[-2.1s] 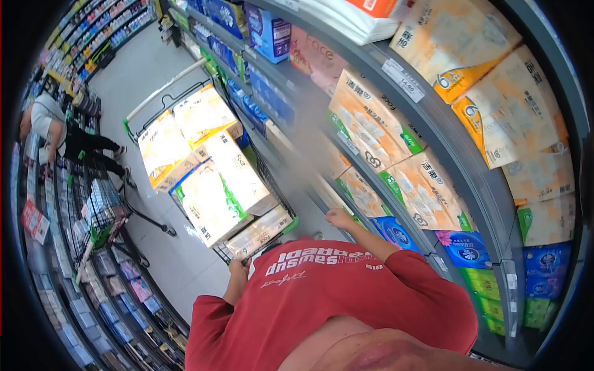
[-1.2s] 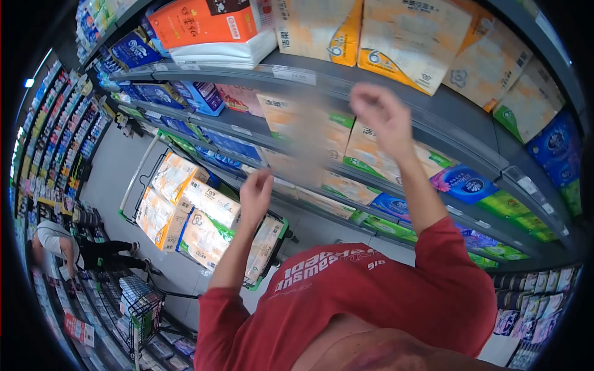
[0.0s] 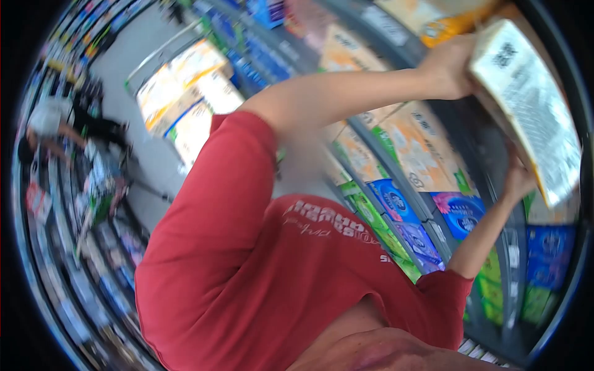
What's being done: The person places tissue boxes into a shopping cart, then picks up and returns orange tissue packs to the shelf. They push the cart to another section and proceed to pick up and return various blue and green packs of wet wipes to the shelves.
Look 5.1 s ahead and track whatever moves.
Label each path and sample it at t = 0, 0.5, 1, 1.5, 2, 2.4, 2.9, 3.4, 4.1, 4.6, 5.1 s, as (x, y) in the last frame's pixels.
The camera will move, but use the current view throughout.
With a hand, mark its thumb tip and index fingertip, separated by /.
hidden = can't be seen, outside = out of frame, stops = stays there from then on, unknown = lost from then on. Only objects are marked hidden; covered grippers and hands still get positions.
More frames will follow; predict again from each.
shopping cart with green trim: (190, 111) (190, 111) (190, 111) (190, 111) (190, 111) (190, 111) (190, 111) (197, 108) (186, 95) (156, 49) (156, 49)
cream and yellow tissue pack: (524, 111) (378, 47) (216, 174) (200, 136) stops
left hand: (480, 88)/(485, 58) (279, 22)/outside (183, 184)/(185, 177) (174, 160)/(175, 161) (182, 160)/(182, 158) (216, 206)/(215, 210) (248, 193)/(249, 197) (245, 177)/(248, 178) (220, 144)/(228, 143) (234, 164)/(236, 168) (213, 193)/(214, 196)
right hand: (513, 139)/(529, 138) (431, 41)/(443, 26) (214, 163)/(224, 157) (195, 134)/(205, 127) (341, 203)/(344, 204) (327, 188)/(328, 191) (340, 193)/(346, 199) (337, 197)/(340, 200) (336, 196)/(338, 200) (331, 196)/(334, 200) (307, 175)/(311, 177)

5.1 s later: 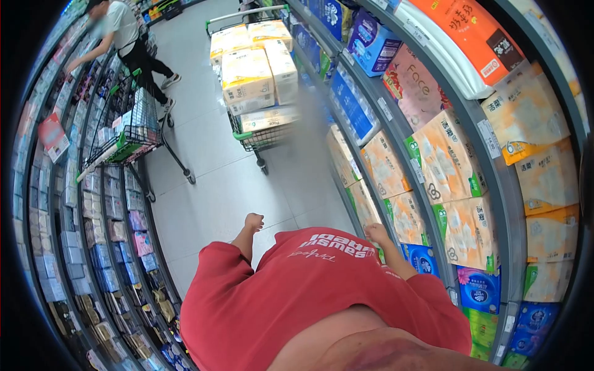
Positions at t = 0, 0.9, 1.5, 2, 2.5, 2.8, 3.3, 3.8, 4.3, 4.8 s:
long orange tissue pack: (469, 35) (465, 28) (463, 31) (462, 31) (367, 23) (281, 71) (256, 102) (255, 93) (264, 91) (264, 91)
left hand: (264, 216)/(262, 219) (367, 22)/(362, 10) outside outside outside (240, 65)/(237, 68) (221, 101)/(224, 109) (221, 96)/(221, 105) (212, 124)/(215, 136) (286, 121)/(283, 122)
right hand: (364, 228)/(366, 231) (490, 63)/(515, 77) (487, 61)/(506, 76) (490, 68)/(502, 76) (426, 40)/(433, 41) (322, 63)/(328, 60) (288, 90)/(292, 95) (285, 81)/(289, 87) (305, 113)/(306, 125) (336, 171)/(340, 176)

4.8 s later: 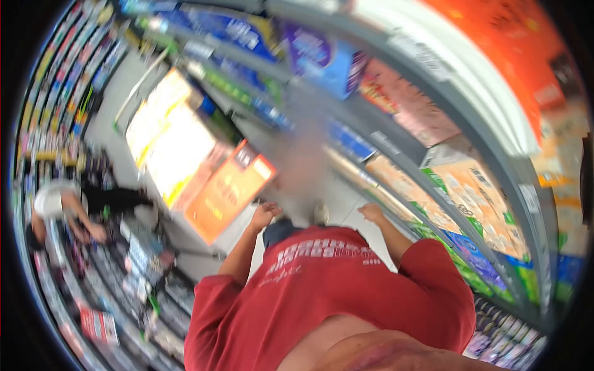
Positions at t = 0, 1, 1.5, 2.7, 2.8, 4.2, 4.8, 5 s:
long orange tissue pack: (497, 46) outside (473, 9) (383, 51) (371, 58) (220, 189) (216, 184) (212, 175)
left hand: (281, 209)/(277, 202) outside outside unknown
right hand: (355, 211)/(361, 211) (547, 85)/(553, 89) (560, 104)/(564, 105) unknown

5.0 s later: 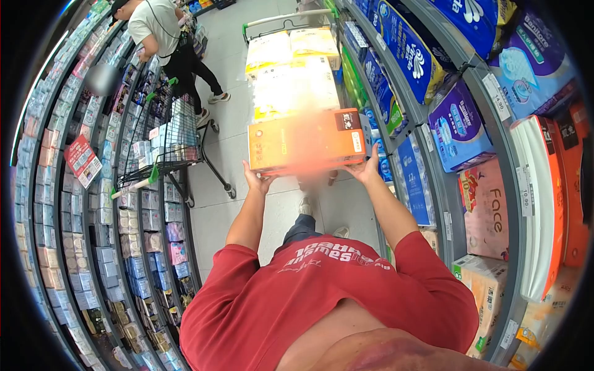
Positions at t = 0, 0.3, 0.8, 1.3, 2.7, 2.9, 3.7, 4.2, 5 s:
shopping cart with green trim: (297, 97) (294, 66) (294, 66) (294, 66) (294, 66) (294, 66) (310, 55) (287, 47) (284, 40)
long orange tissue pack: (305, 139) (293, 76) stops
left hand: (243, 160)/(262, 159) (242, 153)/(257, 154) (276, 240)/(272, 245) (286, 190)/(284, 192) (193, 142)/(197, 146) (189, 125)/(191, 127) (209, 53)/(210, 56) (219, 38)/(219, 41) (269, 4)/(270, 7)
right hand: (381, 143)/(353, 148) (379, 139)/(364, 150) (376, 259)/(375, 264) (356, 198)/(358, 201) (199, 96)/(202, 95) (212, 62)/(216, 57) (264, 8)/(268, 13) (262, 8)/(263, 11) (286, 10)/(284, 16)

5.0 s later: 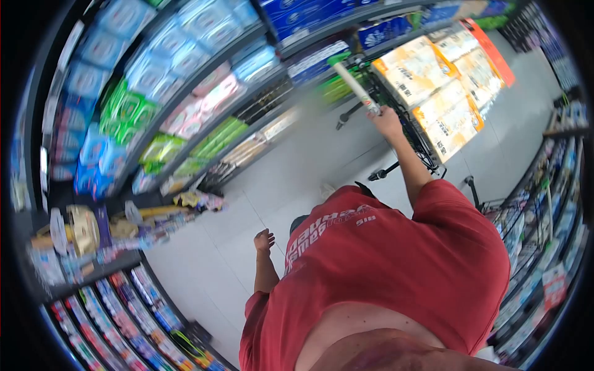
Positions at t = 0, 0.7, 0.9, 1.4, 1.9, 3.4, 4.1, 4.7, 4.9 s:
shopping cart with green trim: (427, 97) (429, 95) (430, 94) (436, 87) (444, 87) stops
blue Vinda tissue pack: (306, 11) (306, 11) (306, 11) (306, 11) (306, 11) outside (398, 39) (492, 66) (489, 69)
left hand: (267, 228)/(267, 229) (270, 150)/(270, 153) (267, 135)/(267, 138) (283, 122)/(282, 125) outside outside (387, 19)/(383, 16) (480, 47)/(478, 45) (474, 58)/(470, 53)
right hand: (368, 114)/(379, 116) (371, 113)/(382, 116) (370, 108)/(382, 114) (378, 104)/(393, 118) outside outside (423, 50)/(439, 50) (501, 81)/(503, 87) (496, 84)/(499, 93)

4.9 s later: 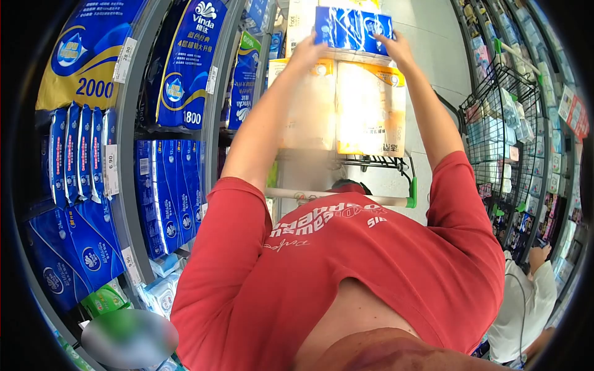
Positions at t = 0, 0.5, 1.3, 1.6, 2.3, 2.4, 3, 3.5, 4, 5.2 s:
blue Vinda tissue pack: (353, 32) (340, 31) (338, 46) stops
blue Vinda tissue pack: (53, 267) (53, 267) (61, 279) (61, 269) (75, 282) (81, 278) (242, 184) (283, 94) (273, 90) (273, 90)
left hand: (328, 44)/(318, 36) (261, 145)/(258, 134) (88, 299)/(81, 299) (82, 291)/(78, 291) (96, 317)/(87, 303) (101, 316)/(91, 302) (229, 199)/(213, 182) (257, 102)/(241, 87) (234, 198)/(230, 190) (117, 283)/(104, 286)
right hand: (375, 37)/(385, 36) (344, 55)/(354, 38) (48, 248)/(34, 226) (40, 250)/(35, 224) (82, 267)/(77, 237) (93, 261)/(87, 227) (278, 164)/(285, 150) (319, 95)/(339, 81) (292, 161)/(293, 151) (84, 237)/(65, 202)

